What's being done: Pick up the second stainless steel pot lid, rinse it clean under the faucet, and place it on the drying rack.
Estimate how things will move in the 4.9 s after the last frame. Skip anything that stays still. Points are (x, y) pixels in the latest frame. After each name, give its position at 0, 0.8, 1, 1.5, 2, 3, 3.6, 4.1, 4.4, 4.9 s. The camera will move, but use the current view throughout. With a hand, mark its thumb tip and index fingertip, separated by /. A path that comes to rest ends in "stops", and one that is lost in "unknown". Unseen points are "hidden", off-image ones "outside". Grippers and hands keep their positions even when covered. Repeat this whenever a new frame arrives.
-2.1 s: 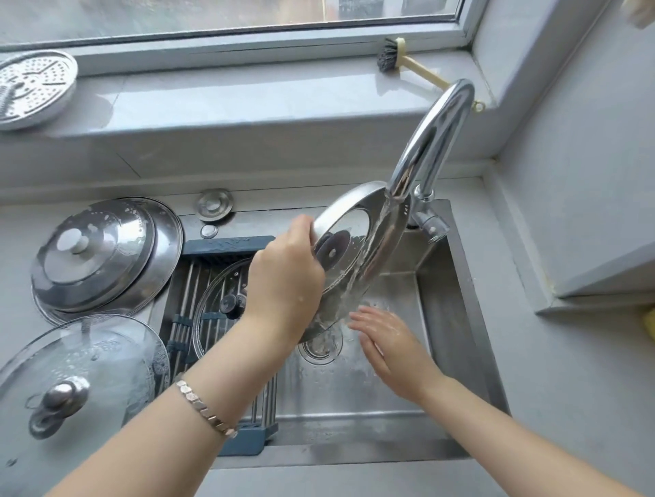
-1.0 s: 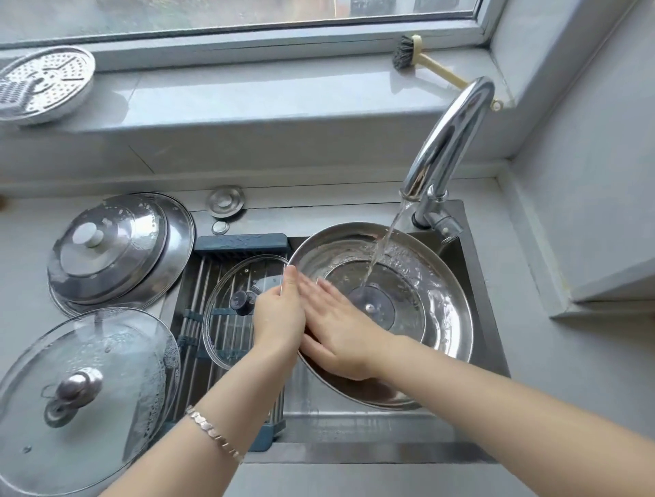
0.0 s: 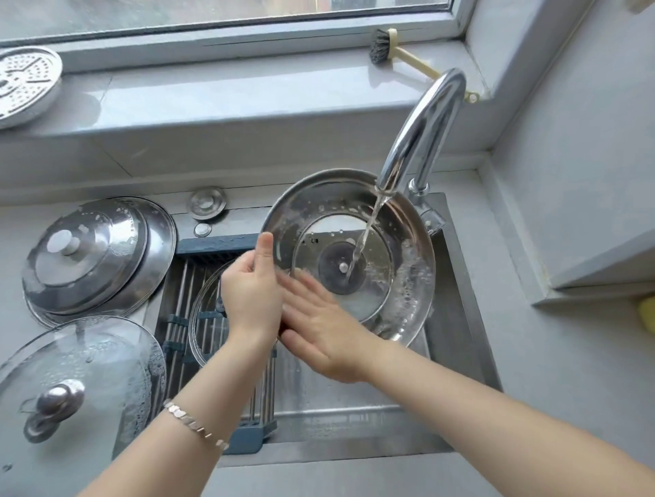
stainless steel lid with glass center and black knob: (346, 264) (319, 279) (332, 286) (327, 335) (372, 299) (370, 321) (341, 297) (313, 268) (294, 264) (358, 311)
left hand: (268, 228)/(281, 276) (265, 241)/(270, 260) (304, 292)/(295, 268) (252, 304)/(261, 304) (299, 315)/(319, 326) (362, 316)/(335, 345) (258, 303)/(293, 304) (244, 305)/(268, 301) (215, 284)/(236, 282) (325, 259)/(329, 281)
right hand: (273, 331)/(261, 282) (388, 351)/(371, 336) (390, 346)/(380, 339) (394, 325)/(387, 334) (426, 234)/(418, 221) (435, 268)/(422, 296) (400, 242)/(393, 255) (366, 216)/(363, 217) (365, 226)/(352, 230) (407, 303)/(393, 322)

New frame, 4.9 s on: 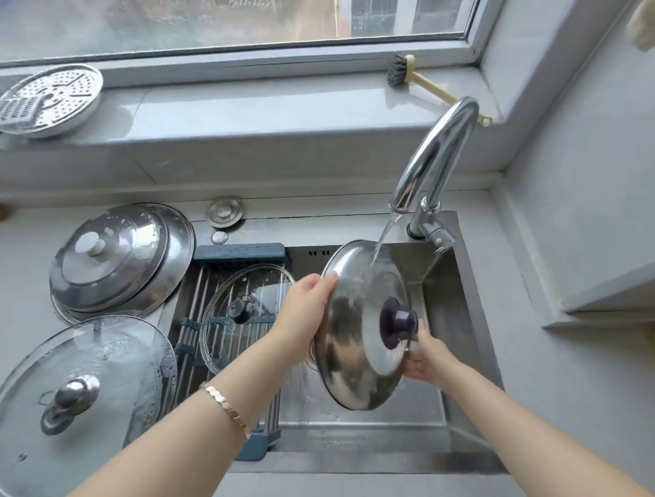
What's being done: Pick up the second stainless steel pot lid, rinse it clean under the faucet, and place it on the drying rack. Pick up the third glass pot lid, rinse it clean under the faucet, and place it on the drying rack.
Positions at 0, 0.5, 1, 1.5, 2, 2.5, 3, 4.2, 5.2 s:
stainless steel lid with glass center and black knob: (366, 324) (371, 292) (355, 324) (352, 344) (318, 351) (237, 359) (223, 362) (234, 353) (234, 353)
glass lid with round steel knob: (80, 398) (80, 398) (80, 398) (80, 398) (80, 398) (80, 398) (80, 398) (215, 355) (356, 297)
left hand: (337, 271)/(340, 292) (381, 254)/(370, 271) (360, 273)/(342, 294) (295, 322)/(298, 337) (220, 375)/(227, 370) (115, 373)/(125, 370) (82, 379)/(95, 369) (195, 342)/(194, 312) (272, 260)/(305, 284)
right hand: (415, 318)/(401, 337) (428, 254)/(430, 258) (374, 314)/(370, 294) (378, 335)/(383, 339) (340, 350)/(357, 343) (205, 355)/(218, 331) (199, 360)/(214, 330) (311, 303)/(292, 325) (421, 240)/(422, 259)

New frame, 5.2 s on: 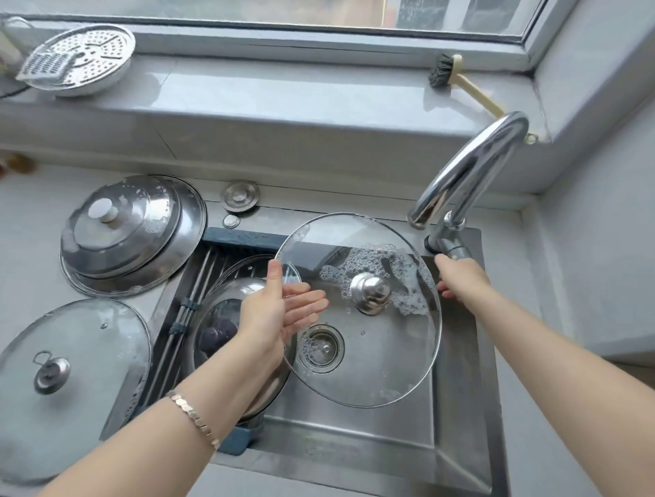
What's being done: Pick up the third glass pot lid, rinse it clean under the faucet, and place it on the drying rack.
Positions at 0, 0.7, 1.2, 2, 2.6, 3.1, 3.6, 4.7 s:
glass lid with round steel knob: (360, 307) (363, 316) (376, 335) (379, 347) (374, 322) (346, 272) (342, 283) (349, 335)
left hand: (278, 258)/(309, 288) (286, 258)/(314, 291) (314, 267)/(337, 305) (310, 268)/(339, 312) (297, 252)/(329, 293) (256, 240)/(301, 265) (253, 253)/(296, 278) (290, 280)/(319, 309)
right hand: (438, 256)/(436, 277) (451, 268)/(445, 285) (354, 255)/(391, 233) (323, 256)/(352, 219) (319, 251)/(340, 215) (344, 320)/(388, 281) (366, 295)/(414, 274) (335, 423)/(339, 355)

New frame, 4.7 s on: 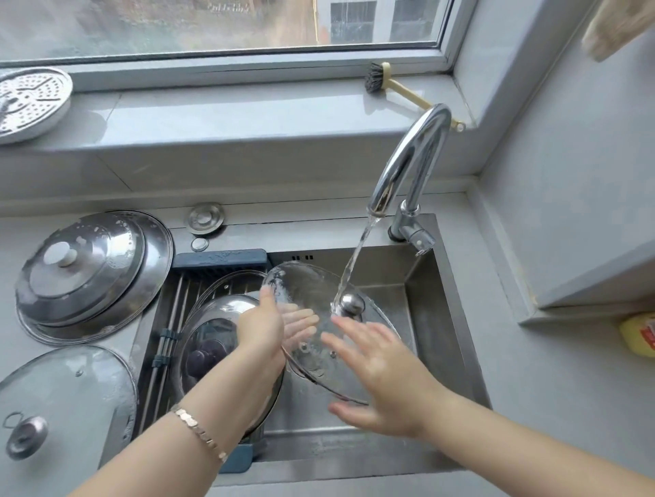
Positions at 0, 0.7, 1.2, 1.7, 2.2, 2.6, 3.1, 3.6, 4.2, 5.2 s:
glass lid with round steel knob: (334, 330) (399, 354) (366, 318) (366, 310) (368, 328) (335, 319) (352, 302) (324, 267) (320, 277) (383, 324)
left hand: (268, 286)/(300, 309) (376, 332)/(384, 315) (296, 275)/(322, 286) (269, 277)/(304, 286) (269, 285)/(306, 303) (257, 284)/(287, 300) (259, 275)/(292, 287) (232, 254)/(269, 266) (235, 262)/(269, 275) (297, 334)/(319, 352)
right hand: (333, 409)/(326, 346) (387, 291)/(360, 297) (318, 278)/(335, 241) (280, 340)/(271, 284) (317, 277)/(325, 231) (372, 310)/(406, 279) (292, 325)/(287, 270) (303, 353)/(287, 311) (307, 357)/(311, 298) (444, 251)/(427, 257)

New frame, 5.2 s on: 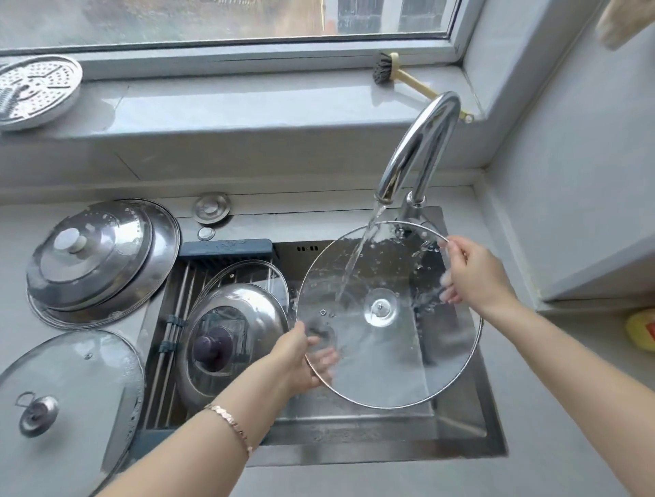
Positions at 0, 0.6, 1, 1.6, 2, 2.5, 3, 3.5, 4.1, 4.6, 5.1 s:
glass lid with round steel knob: (387, 313) (355, 295) (342, 313) (403, 315) (342, 311) (306, 266) (380, 307) (359, 300) (355, 296) (338, 325) (310, 332)
left hand: (302, 322)/(323, 339) (289, 278)/(297, 281) (292, 298)/(298, 296) (307, 305)/(325, 333) (266, 261)/(282, 272) (203, 229)/(234, 257) (293, 266)/(301, 291) (356, 222)/(342, 256) (367, 230)/(348, 263) (295, 261)/(316, 307) (218, 356)/(227, 360)
right hand: (449, 241)/(432, 247) (437, 278)/(423, 276) (320, 361)/(321, 318) (454, 276)/(449, 272) (395, 312)/(396, 312) (389, 259)/(369, 278) (449, 267)/(456, 301) (428, 278)/(433, 265) (391, 259)/(399, 249) (364, 308)/(367, 319) (332, 307)/(338, 318)

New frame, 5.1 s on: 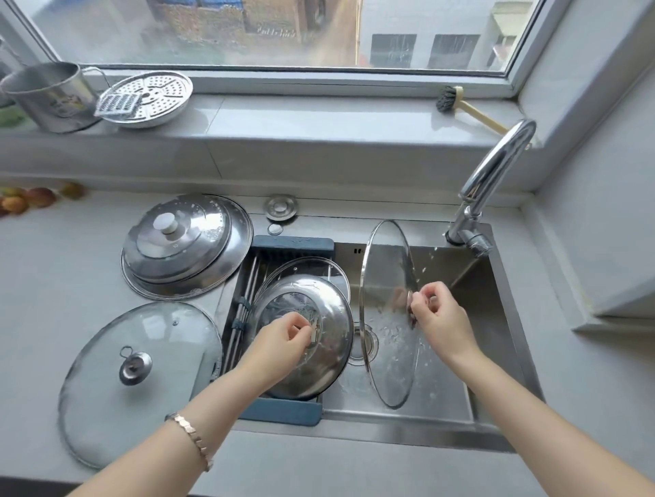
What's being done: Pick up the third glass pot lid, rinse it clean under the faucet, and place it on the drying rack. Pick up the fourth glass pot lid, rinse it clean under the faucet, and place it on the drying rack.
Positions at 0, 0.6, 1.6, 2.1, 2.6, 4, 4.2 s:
glass lid with round steel knob: (390, 313) (310, 297) (293, 304) stops
glass lid with wire loop handle: (138, 380) (138, 380) (137, 381) (134, 382) (121, 387) (435, 307) (427, 292)
left hand: (309, 325)/(315, 330) (210, 318)/(218, 320) (136, 363)/(137, 354) (129, 374)/(126, 366) (121, 362)/(108, 366) (369, 239)/(397, 272) (371, 237)/(390, 270)
right hand: (410, 292)/(414, 303) (275, 275)/(290, 266) (242, 299)/(244, 296) (222, 325)/(224, 324) (219, 341)/(219, 342) (503, 291)/(496, 304) (478, 261)/(477, 284)

